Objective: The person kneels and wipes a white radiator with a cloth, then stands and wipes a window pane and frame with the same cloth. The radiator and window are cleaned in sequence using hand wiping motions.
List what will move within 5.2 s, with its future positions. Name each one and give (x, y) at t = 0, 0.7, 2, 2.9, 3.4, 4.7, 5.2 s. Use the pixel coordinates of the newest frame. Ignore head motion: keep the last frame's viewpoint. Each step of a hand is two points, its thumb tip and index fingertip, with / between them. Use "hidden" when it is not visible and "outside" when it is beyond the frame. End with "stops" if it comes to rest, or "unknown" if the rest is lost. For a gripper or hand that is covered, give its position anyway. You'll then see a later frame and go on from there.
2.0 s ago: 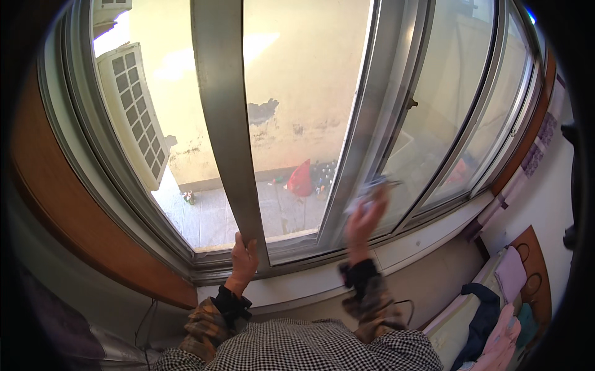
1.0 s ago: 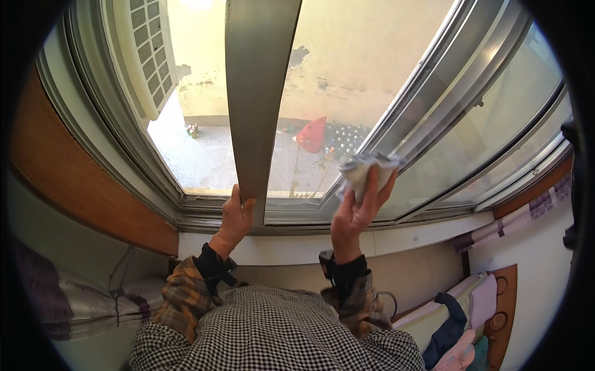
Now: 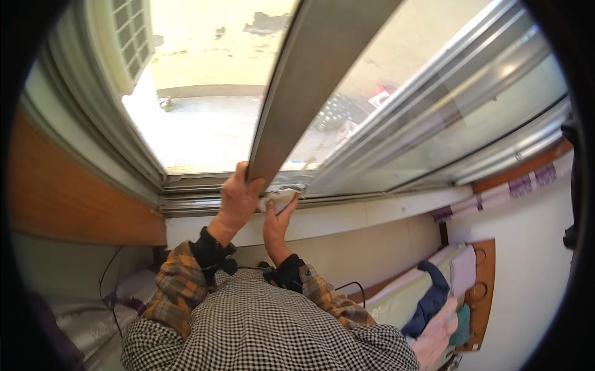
white-grey cleaning cloth: (281, 198) (361, 192) (412, 186) (402, 176) (390, 186) (537, 55) (535, 50)
aluminium-framed sliding window pane: (451, 70) (418, 77) (389, 66) (380, 54) hidden hidden hidden
left hand: (263, 177)/(252, 167) (239, 179)/(233, 166) (232, 182)/(224, 170) (260, 181)/(236, 168) (363, 189)/(349, 170) (401, 141)/(404, 130) (404, 143)/(410, 132)
right hand: (272, 201)/(297, 194) (362, 187)/(377, 184) (411, 184)/(421, 177) (401, 171)/(411, 166) (388, 188)/(397, 171) (533, 64)/(542, 58) unknown

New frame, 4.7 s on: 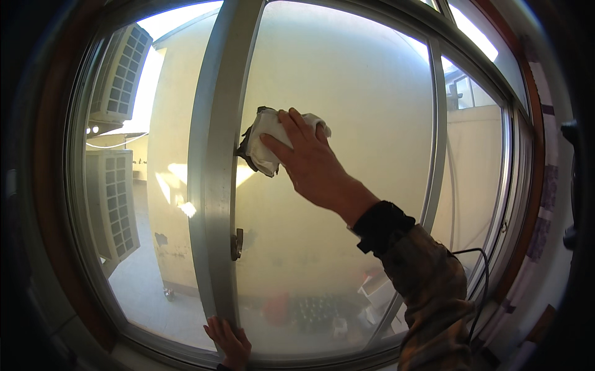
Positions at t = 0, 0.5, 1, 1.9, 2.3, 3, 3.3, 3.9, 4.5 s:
white-grey cleaning cloth: (274, 139) (273, 134) (374, 156) (405, 159) (275, 195) (380, 171) (393, 203) (344, 301) (284, 286)
right hand: (298, 151)/(278, 130) (299, 137)/(278, 122) (376, 182)/(373, 158) (394, 180)/(400, 155) (296, 206)/(269, 188) (383, 199)/(382, 177) (381, 227)/(396, 204) (336, 313)/(346, 296) (294, 297)/(286, 278)

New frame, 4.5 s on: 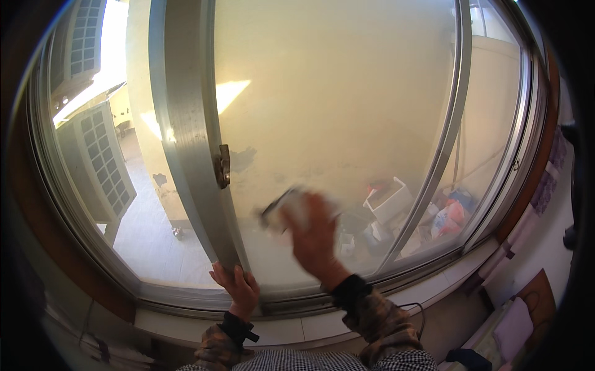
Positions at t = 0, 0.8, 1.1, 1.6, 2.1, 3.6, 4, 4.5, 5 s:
white-grey cleaning cloth: (290, 211) (310, 252) (389, 218) (411, 191) (383, 250) (271, 236) (374, 228) (372, 246) (290, 287)
left hand: (248, 273)/(236, 265) (250, 289)/(230, 277) (254, 282)/(223, 269) (236, 262)/(211, 258) (239, 264)/(211, 259) (285, 238)/(261, 235) (368, 243)/(381, 225) (363, 257)/(377, 244) (300, 280)/(278, 289)
right hand: (303, 224)/(292, 202) (318, 262)/(305, 248) (375, 231)/(393, 215) (403, 211)/(412, 193) (385, 260)/(391, 243) (396, 311)/(394, 308) (384, 320)/(381, 317) (379, 321)/(377, 316) (381, 334)/(379, 329)

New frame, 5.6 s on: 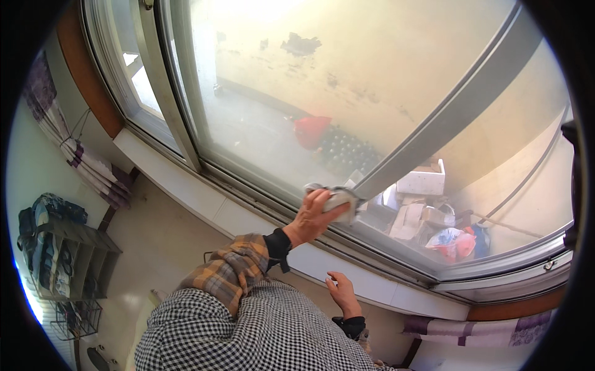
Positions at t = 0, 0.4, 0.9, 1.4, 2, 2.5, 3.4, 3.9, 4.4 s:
white-grey cleaning cloth: (335, 202) (255, 183) (278, 198) (269, 195) (398, 214) (486, 196) hidden hidden hidden
left hand: (325, 213)/(345, 205) (257, 185)/(244, 172) (284, 202)/(263, 189) (276, 196)/(257, 188) (391, 236)/(391, 207) (376, 206)/(379, 182) (375, 201)/(376, 173) (373, 200)/(375, 173) (371, 197)/(369, 170)
right hand: (326, 280)/(328, 273) (329, 282)/(330, 276) (315, 281)/(316, 276) (320, 282)/(322, 277) (378, 251)/(401, 228) (474, 206)/(488, 192) unknown

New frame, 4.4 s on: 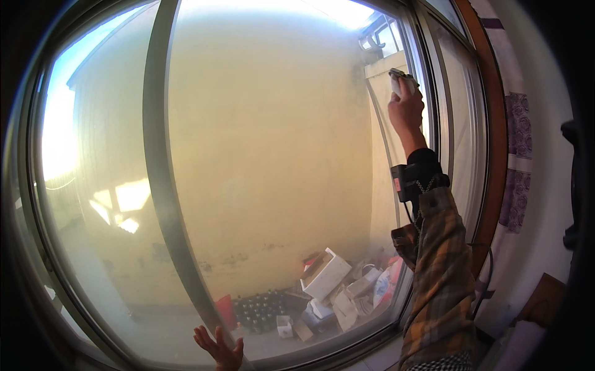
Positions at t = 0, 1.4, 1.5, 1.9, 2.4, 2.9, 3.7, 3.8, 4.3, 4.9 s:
white-grey cleaning cloth: (402, 83) (354, 170) (364, 153) (284, 209) (235, 215) (216, 245) (363, 197) (398, 185) (390, 136) (404, 237)
left hand: (240, 339)/(216, 326) (245, 342)/(216, 328) (246, 343)/(216, 328) (250, 348)/(222, 329) (249, 353)/(227, 332) (245, 356)/(227, 334) (243, 354)/(221, 333) stops
right hand: (390, 96)/(390, 75) (361, 196)/(347, 174) (367, 180)/(355, 157) (302, 224)/(273, 208) (251, 228)/(221, 214) (223, 264)/(199, 254) (360, 227)/(355, 204) (385, 198)/(393, 174) (379, 158)/(386, 135) (389, 249)/(402, 233)

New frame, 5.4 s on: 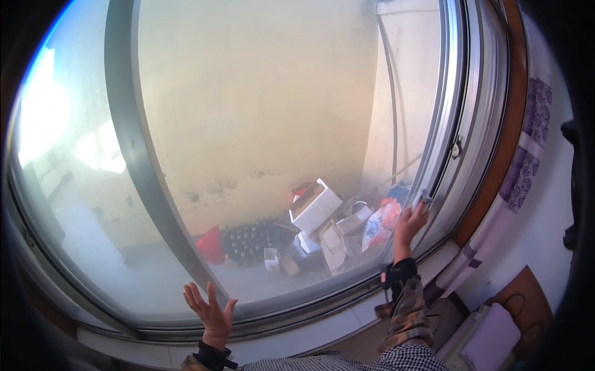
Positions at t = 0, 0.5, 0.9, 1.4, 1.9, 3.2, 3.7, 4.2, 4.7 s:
white-grey cleaning cloth: (420, 204) (407, 162) (298, 216) (257, 240) (224, 272) (331, 269) (364, 224) (387, 251) (383, 235)
left hand: (233, 303)/(208, 282) (234, 302)/(211, 283) (237, 301)/(215, 283) (239, 301)/(220, 283) (236, 303)/(223, 284) (231, 305)/(216, 287) unknown
right hand: (407, 206)/(420, 196) (390, 179)/(403, 157) (313, 233)/(297, 218) (265, 253)/(248, 240) (229, 285)/(210, 275) (330, 276)/(326, 267) (365, 231)/(367, 216) (383, 249)/(394, 242) (375, 244)/(389, 234)

